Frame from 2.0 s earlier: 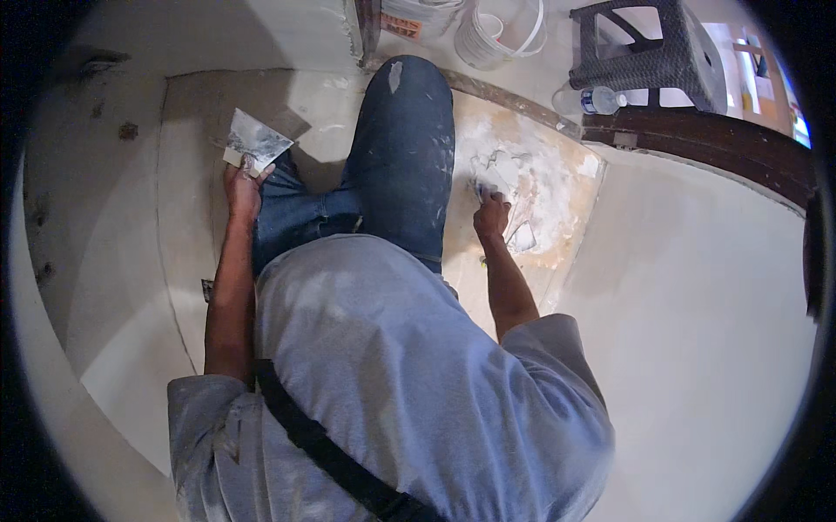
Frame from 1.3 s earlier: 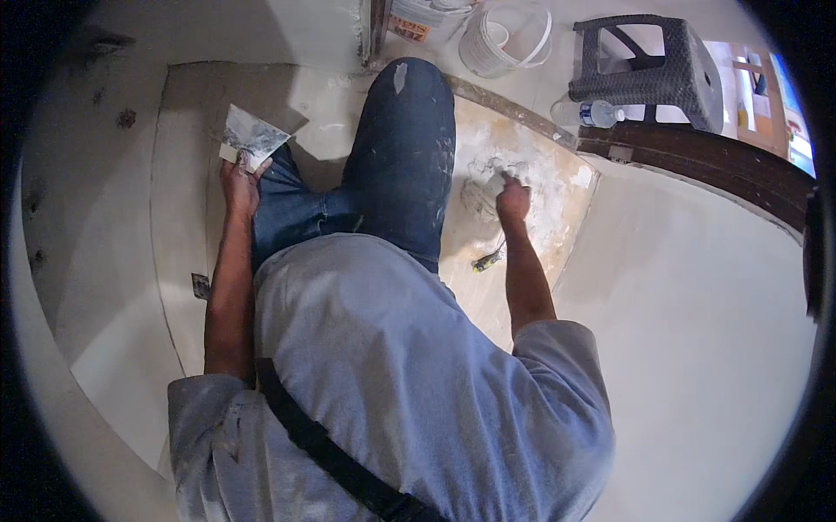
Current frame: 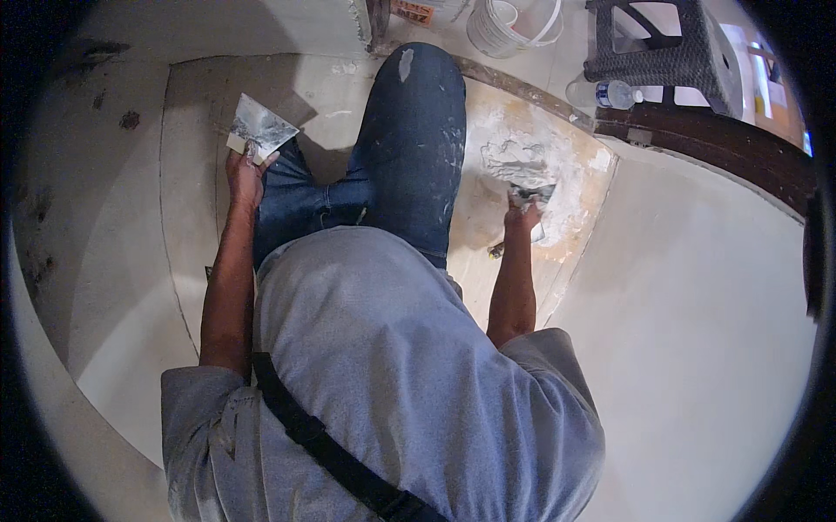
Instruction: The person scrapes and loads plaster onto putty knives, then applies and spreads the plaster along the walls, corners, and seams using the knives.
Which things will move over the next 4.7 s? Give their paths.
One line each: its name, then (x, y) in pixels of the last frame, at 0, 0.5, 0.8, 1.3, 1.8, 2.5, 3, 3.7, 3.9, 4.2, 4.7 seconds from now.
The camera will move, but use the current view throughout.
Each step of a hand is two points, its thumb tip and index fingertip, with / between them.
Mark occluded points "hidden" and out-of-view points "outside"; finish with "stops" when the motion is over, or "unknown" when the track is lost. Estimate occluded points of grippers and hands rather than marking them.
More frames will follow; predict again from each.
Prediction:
wide metal putty knife with cream handle: (259, 128) (260, 127) (261, 127) (261, 125) (260, 126) (259, 127) (260, 126) (283, 112) stops
wide metal putty knife with cream handle: (530, 193) (492, 185) (507, 169) (497, 177) (496, 180) (506, 226) (491, 196) (483, 172) (483, 176) (501, 178) (482, 168)
left hand: (251, 143)/(250, 130) (251, 142)/(250, 128) (251, 142)/(251, 129) (252, 140)/(252, 127) (251, 141)/(250, 129) (252, 141)/(250, 127) (251, 139)/(253, 127) (269, 127)/(275, 110) (266, 128)/(270, 113) stops
right hand: (539, 196)/(534, 196) (487, 206)/(489, 186) (510, 188)/(510, 170) (495, 192)/(494, 180) (493, 200)/(490, 188) (516, 219)/(513, 216) (494, 196)/(490, 189) (484, 189)/(486, 172) (479, 189)/(473, 175) (502, 191)/(504, 179) (482, 183)/(480, 169)

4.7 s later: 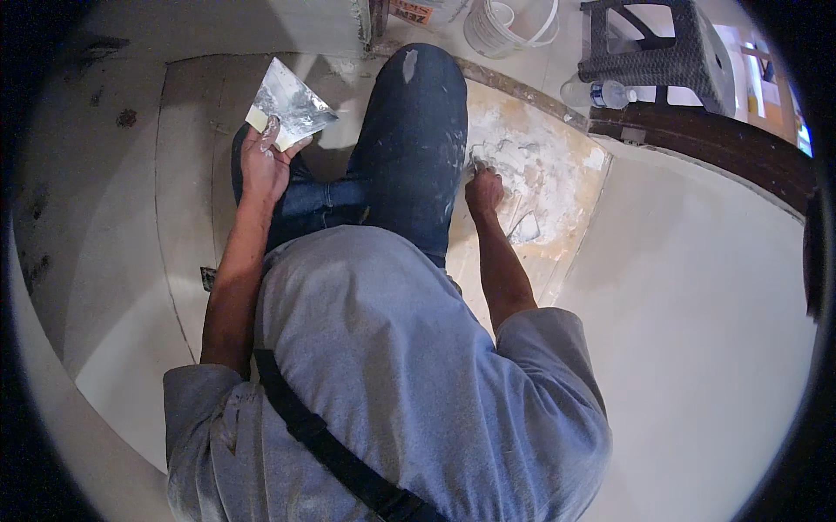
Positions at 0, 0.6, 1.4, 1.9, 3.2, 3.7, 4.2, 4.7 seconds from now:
wide metal putty knife with cream handle: (287, 104) (376, 102) (338, 119) (225, 136) (221, 140) (230, 156) (220, 128) (234, 126)
wide metal putty knife with cream handle: (481, 166) (514, 210) (395, 133) (325, 97) (271, 142) (293, 45) (313, 120) (296, 119)
left hand: (273, 122)/(278, 105) (356, 113)/(361, 94) (316, 121)/(331, 97) (202, 164)/(214, 142) (210, 176)/(219, 158) (202, 169)/(225, 136) (199, 144)/(211, 127) (212, 150)/(223, 122)
right hand: (480, 180)/(479, 167) (513, 213)/(514, 201) (426, 161)/(390, 112) (342, 128)/(329, 96) (284, 152)/(268, 131) (324, 47)/(318, 33) (342, 96)/(332, 80) (339, 135)/(317, 113)

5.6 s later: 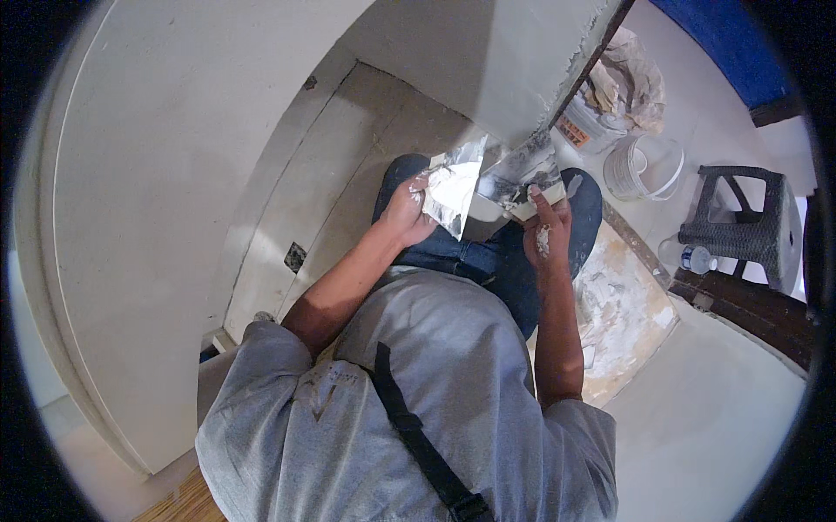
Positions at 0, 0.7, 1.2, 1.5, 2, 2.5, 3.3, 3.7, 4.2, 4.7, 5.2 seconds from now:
wide metal putty knife with cream handle: (452, 185) (443, 163) (436, 166) (428, 159) (425, 158) (414, 158) (453, 184) (430, 181) (404, 173) (389, 190) (335, 230)
wide metal putty knife with cream handle: (525, 175) (536, 169) (472, 184) (470, 173) (463, 185) (501, 193) hidden (681, 94) (597, 166) (507, 160) (454, 143)
left hand: (430, 174)/(458, 170) (415, 146)/(436, 141) (414, 149)/(432, 145) (407, 150)/(420, 142) (405, 151)/(418, 146) (374, 135)/(400, 130) (427, 185)/(440, 181) (418, 177)/(431, 171) (388, 174)/(399, 166) (373, 192)/(385, 183) (320, 240)/(327, 225)
right hand: (535, 190)/(540, 174) (552, 192)/(547, 166) (505, 217)/(466, 201) (496, 200)/(461, 180) (490, 218)/(467, 204) (525, 188)/(516, 174) unknown

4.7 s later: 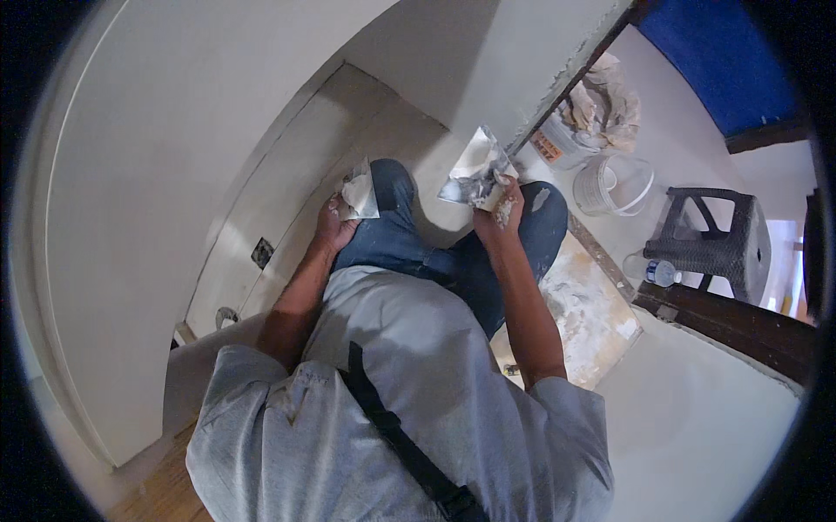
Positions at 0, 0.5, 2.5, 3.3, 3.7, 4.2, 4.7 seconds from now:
wide metal putty knife with cream handle: (358, 194) (301, 232) (287, 227) (293, 225) (304, 215) (297, 220) (267, 256)
wide metal putty knife with cream handle: (478, 172) (427, 152) (365, 190) (417, 214) (392, 244) (331, 194) (355, 132)
left hand: (341, 196)/(354, 187) (286, 241)/(293, 226) (286, 228)/(273, 221) (272, 220)/(276, 213) (282, 222)/(284, 216) (282, 233)/(277, 224) (250, 265)/(246, 256)
right hand: (506, 175)/(495, 169) (451, 148)/(440, 144) (366, 182)/(367, 178) (418, 224)/(417, 216) (389, 258)/(394, 254) (330, 200)/(334, 191) (365, 134)/(360, 135)

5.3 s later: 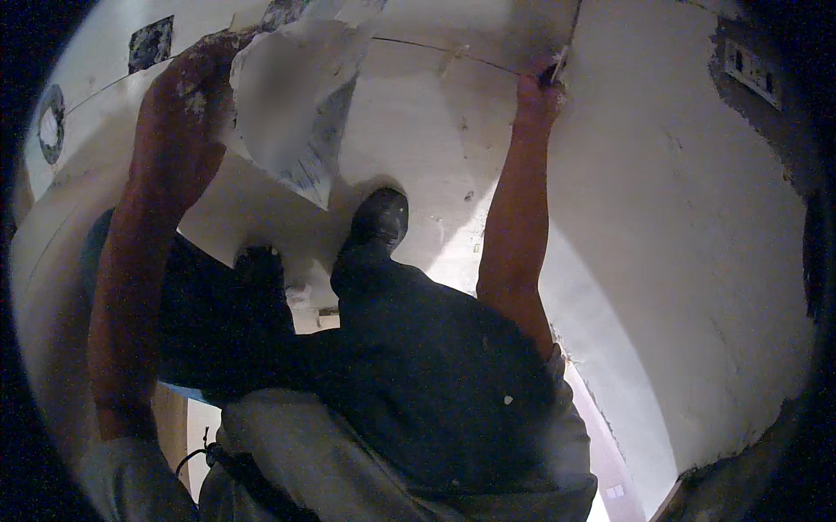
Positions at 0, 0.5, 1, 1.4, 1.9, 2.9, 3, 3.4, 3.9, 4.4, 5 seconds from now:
wide metal putty knife with cream handle: (298, 91) (280, 99) (308, 106) (332, 94) (331, 89) (340, 78) (343, 71) (351, 88) (345, 70) (329, 88) (333, 84)
wide metal putty knife with cream handle: (556, 68) (607, 79) (549, 80) (557, 80) (640, 122) (654, 133) (598, 126) (558, 111) (621, 165) (564, 134) (577, 115)
left hand: (230, 76)/(240, 43) (225, 81)/(225, 36) (228, 78)/(248, 40) (252, 70)/(284, 42) (262, 58)/(278, 42) (247, 26)/(269, 16) (259, 31)/(283, 23) (286, 44)/(294, 35) (265, 21)/(271, 28) (258, 51)/(275, 33) (255, 50)/(267, 27)
right hand: (566, 72)/(561, 56) (613, 93)/(611, 77) (557, 86)/(553, 76) (565, 91)/(562, 80) (637, 128)/(640, 122) (647, 150)/(647, 127) (606, 133)/(606, 119) (567, 122)/(565, 111) (630, 172)/(628, 147) (575, 145)/(573, 130) (589, 122)/(585, 115)

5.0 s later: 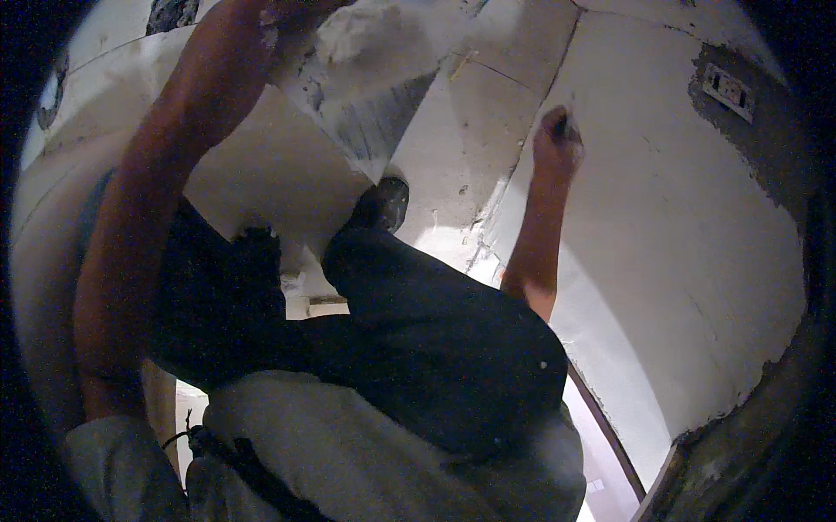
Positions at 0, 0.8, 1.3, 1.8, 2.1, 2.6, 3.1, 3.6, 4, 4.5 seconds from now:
wide metal putty knife with cream handle: (372, 59) (378, 50) (378, 64) (381, 55) (357, 57) (357, 48) (383, 11) (404, 3) (428, 54) (418, 56)
wide metal putty knife with cream handle: (566, 120) (657, 141) (551, 119) (611, 155) (562, 70) (633, 90) (516, 98) (478, 70) (571, 125) (528, 98)
left hand: (309, 15)/outside (331, 18)/outside (315, 14)/(330, 6) (310, 27)/outside (300, 11)/(304, 6) (305, 30)/outside outside (337, 4)/outside (350, 60)/(391, 3) (347, 41)/(367, 1)
right hand: (577, 128)/(573, 120) (651, 143)/(656, 133) (558, 130)/(555, 118) (615, 163)/(615, 145) (573, 80)/(570, 68) (637, 111)/(633, 98) (487, 139)/(501, 127) (446, 108)/(460, 61) (570, 168)/(576, 145) (567, 154)/(521, 111)

